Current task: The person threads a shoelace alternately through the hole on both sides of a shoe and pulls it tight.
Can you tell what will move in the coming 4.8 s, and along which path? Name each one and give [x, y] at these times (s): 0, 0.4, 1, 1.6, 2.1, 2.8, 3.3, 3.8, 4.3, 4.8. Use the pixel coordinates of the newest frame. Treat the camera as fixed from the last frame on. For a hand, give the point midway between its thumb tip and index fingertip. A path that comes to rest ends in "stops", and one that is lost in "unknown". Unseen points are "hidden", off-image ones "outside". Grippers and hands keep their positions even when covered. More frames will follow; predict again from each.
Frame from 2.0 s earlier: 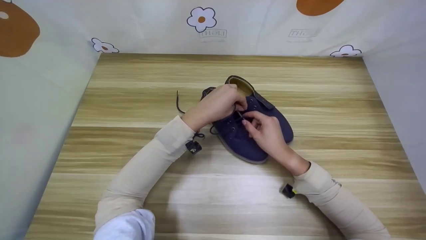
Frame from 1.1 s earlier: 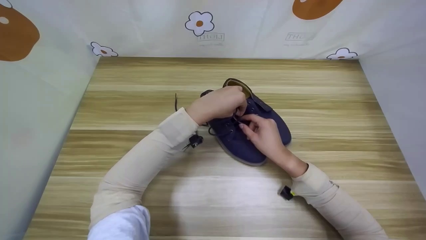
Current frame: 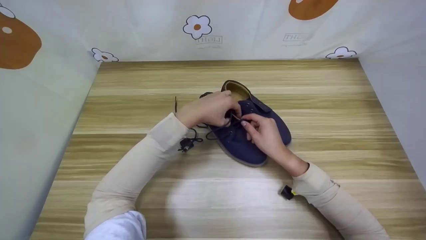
dark shoelace: [223, 125] [223, 125] [229, 114] [229, 113] [216, 108] [217, 102] [222, 112] [224, 105] [220, 98] [216, 86]
left hand: [232, 120] [237, 115] [229, 122] [226, 114] [217, 91] [223, 93] [223, 116] [222, 101] [220, 93] [214, 74]

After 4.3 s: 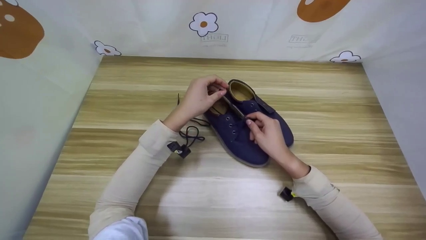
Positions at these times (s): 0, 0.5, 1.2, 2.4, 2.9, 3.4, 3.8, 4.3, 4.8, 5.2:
dark shoelace: [225, 97] [223, 86] [199, 78] [229, 99] [224, 92] [222, 94] [225, 99] [229, 109] [226, 120] [227, 113]
left hand: [225, 92] [222, 73] [189, 72] [232, 103] [229, 103] [228, 112] [227, 115] [226, 117] [223, 126] [224, 120]
right hand: [243, 121] [243, 122] [243, 121] [226, 123] stops

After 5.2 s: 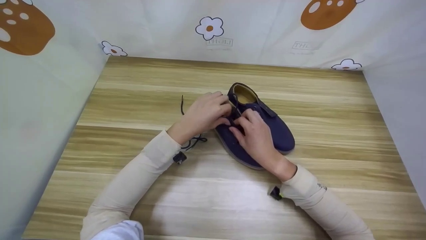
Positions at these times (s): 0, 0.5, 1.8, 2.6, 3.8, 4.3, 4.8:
dark shoelace: [230, 115] [199, 102] [224, 115] [229, 105] [246, 78] [231, 80] [229, 110]
left hand: [226, 121] [196, 76] [220, 104] [232, 85] [234, 70] [229, 74] [225, 114]

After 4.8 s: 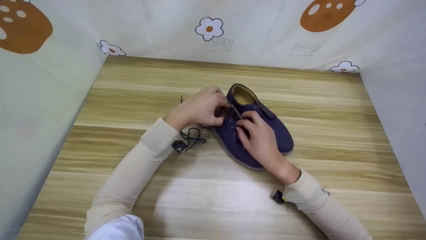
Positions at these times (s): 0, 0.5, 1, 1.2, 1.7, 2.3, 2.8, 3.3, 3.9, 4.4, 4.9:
dark shoelace: [228, 111] [229, 94] [226, 86] [232, 89] [233, 114] [236, 117] stops
left hand: [224, 115] [228, 85] [222, 74] [233, 81] [235, 109] [236, 117] [230, 115] [231, 117] [230, 117] [238, 113] [242, 114]
right hand: [234, 128] [234, 128] [236, 125] [238, 122] [241, 120] [240, 119] [243, 118] stops

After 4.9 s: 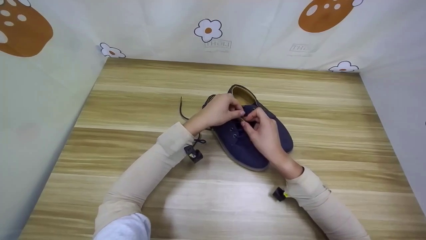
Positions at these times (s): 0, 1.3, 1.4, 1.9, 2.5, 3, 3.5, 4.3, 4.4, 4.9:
dark shoelace: [238, 119] [221, 110] [224, 113] [219, 104] [234, 108] [229, 115] [220, 114] stops
dark shoelace: [198, 139] [198, 139] [198, 139] [198, 139] [198, 139] [198, 139] [198, 139] [188, 141] [190, 142] [194, 141]
left hand: [241, 115] [220, 104] [220, 113] [224, 91] [223, 109] [226, 112] [191, 124] [184, 98] [193, 94] [248, 125]
right hand: [242, 122] [243, 122] [243, 122] [242, 122] [243, 122] [241, 122] [265, 122] [273, 124] [270, 123] [261, 125]

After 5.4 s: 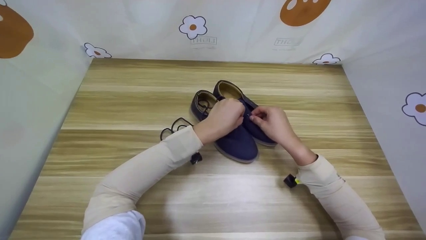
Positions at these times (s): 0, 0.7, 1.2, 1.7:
left hand: [237, 120] [246, 116] [258, 110] unknown
right hand: [248, 119] [250, 127] [251, 128] [253, 125]

